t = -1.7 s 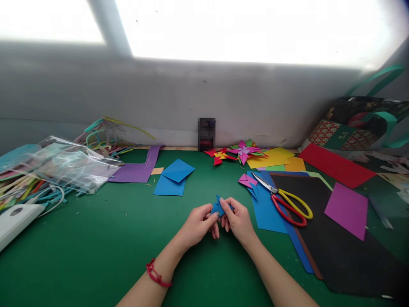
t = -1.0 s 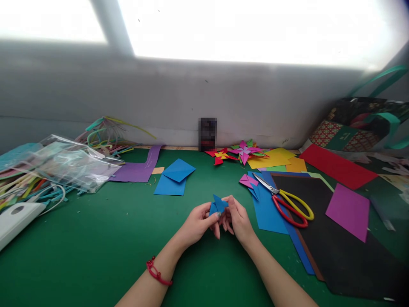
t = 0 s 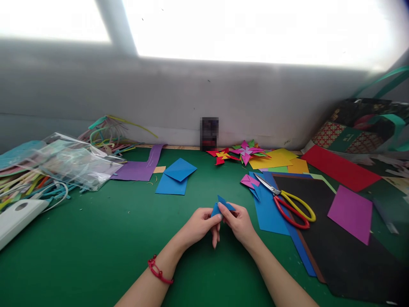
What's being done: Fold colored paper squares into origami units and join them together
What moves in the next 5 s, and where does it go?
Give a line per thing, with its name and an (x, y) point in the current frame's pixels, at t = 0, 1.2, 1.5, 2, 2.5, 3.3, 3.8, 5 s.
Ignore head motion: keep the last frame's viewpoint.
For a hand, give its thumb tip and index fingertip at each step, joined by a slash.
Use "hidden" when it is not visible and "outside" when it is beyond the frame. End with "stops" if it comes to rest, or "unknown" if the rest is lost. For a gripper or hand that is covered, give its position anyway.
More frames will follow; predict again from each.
left hand: (223, 215)/(220, 228) (224, 215)/(222, 228) (223, 213)/(222, 224) (226, 218)/(225, 223) (224, 213)/(226, 227) (225, 215)/(228, 232) (221, 209)/(231, 226) (226, 219)/(225, 230)
right hand: (221, 207)/(227, 219) (222, 204)/(225, 210) (226, 200)/(229, 206) (230, 198)/(231, 203) (224, 202)/(226, 207) (226, 200)/(228, 205) (226, 201)/(228, 206) (222, 206)/(225, 210)

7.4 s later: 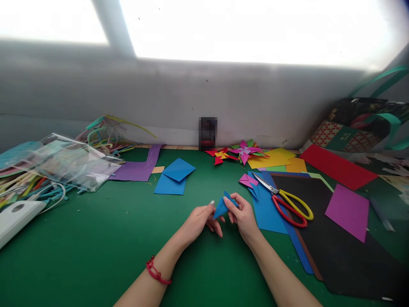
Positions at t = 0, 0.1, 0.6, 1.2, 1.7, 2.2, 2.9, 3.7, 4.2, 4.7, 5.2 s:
blue folded origami paper: (224, 205) (223, 206) (222, 211) (222, 212) (221, 209) (221, 208) (218, 216) (217, 221) (217, 223) (211, 212) (214, 208)
left hand: (215, 204)/(225, 222) (217, 207)/(224, 220) (221, 226)/(227, 229) (219, 229)/(220, 231) (221, 217)/(227, 226) (222, 217)/(227, 224) (224, 221)/(227, 231) (223, 231)/(221, 242) (221, 232)/(218, 244) (222, 221)/(224, 231) (220, 214)/(225, 227)
right hand: (226, 199)/(228, 205) (224, 201)/(226, 206) (223, 205)/(225, 209) (222, 205)/(225, 209) (222, 204)/(224, 208) (221, 204)/(224, 208) (220, 206)/(223, 216) (217, 212)/(226, 224) (217, 213)/(229, 224) (217, 207)/(221, 218) (218, 205)/(222, 215)

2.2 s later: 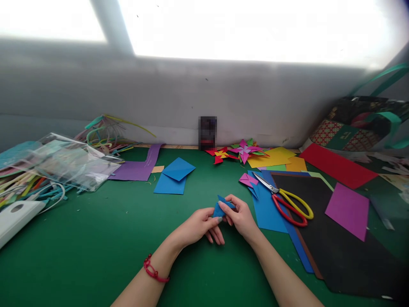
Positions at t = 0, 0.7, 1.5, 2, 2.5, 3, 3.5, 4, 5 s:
blue folded origami paper: (221, 207) (218, 215) (217, 220) (218, 223) (211, 211) (214, 208) (215, 206) (217, 208) (220, 203)
left hand: (222, 217)/(228, 223) (225, 221)/(227, 230) (223, 230)/(221, 241) (221, 232)/(219, 244) (222, 220)/(224, 231) (220, 213)/(225, 226) (219, 215)/(224, 229) (219, 213)/(225, 230) (222, 210)/(223, 215)
right hand: (222, 203)/(224, 208) (220, 206)/(223, 215) (217, 212)/(227, 223) (217, 212)/(229, 224) (218, 207)/(221, 217) (218, 205)/(222, 215) (217, 209)/(222, 219) (218, 206)/(223, 218) (220, 205)/(226, 215)

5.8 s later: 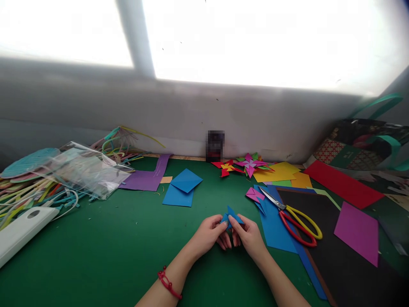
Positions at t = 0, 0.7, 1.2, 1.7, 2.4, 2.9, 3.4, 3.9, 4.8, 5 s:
blue folded origami paper: (230, 217) (230, 217) (229, 217) (229, 216) (230, 221) (233, 218) (235, 215) (237, 222) stops
left hand: (229, 221)/(231, 229) (229, 221)/(231, 228) (229, 221)/(231, 227) (229, 220)/(230, 227) (230, 222)/(231, 233) (233, 229)/(233, 234) (226, 217)/(232, 230) (235, 236)/(238, 248) (235, 237)/(235, 248) (234, 234)/(236, 245)
right hand: (230, 218)/(235, 230) (230, 219)/(234, 229) (229, 219)/(234, 229) (229, 218)/(234, 229) (231, 218)/(236, 230) (237, 212)/(239, 224) (240, 212)/(241, 223) stops

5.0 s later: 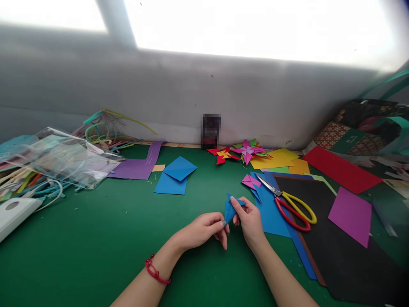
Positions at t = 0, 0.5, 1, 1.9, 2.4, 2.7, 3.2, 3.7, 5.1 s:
left hand: (228, 222)/(229, 232) (224, 213)/(229, 225) (228, 218)/(228, 224) (226, 216)/(228, 225) (230, 227)/(231, 233) (229, 220)/(229, 238) (229, 223)/(228, 240) (228, 219)/(231, 227) (231, 224)/(233, 231)
right hand: (232, 200)/(235, 208) (231, 201)/(233, 209) (230, 202)/(232, 211) (225, 207)/(230, 217) (230, 202)/(234, 213) (228, 203)/(233, 214) stops

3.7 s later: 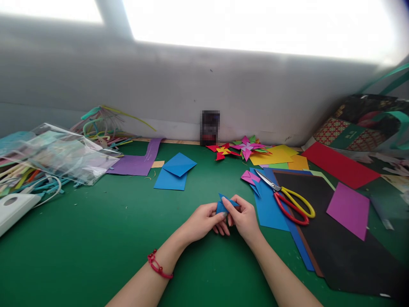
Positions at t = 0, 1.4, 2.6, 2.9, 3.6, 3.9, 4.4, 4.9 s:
blue folded origami paper: (223, 205) (224, 205) (227, 203) (228, 202) (232, 199) stops
left hand: (227, 213)/(230, 221) (230, 218)/(232, 224) (227, 215)/(232, 226) (228, 216)/(233, 226) (224, 211)/(224, 213) (221, 207)/(224, 212) (222, 205)/(228, 216) (220, 201)/(223, 216)
right hand: (225, 201)/(230, 212) (227, 199)/(230, 211) (232, 196)/(234, 206) (233, 195)/(235, 205) (238, 193)/(240, 206) (238, 194)/(239, 207) stops

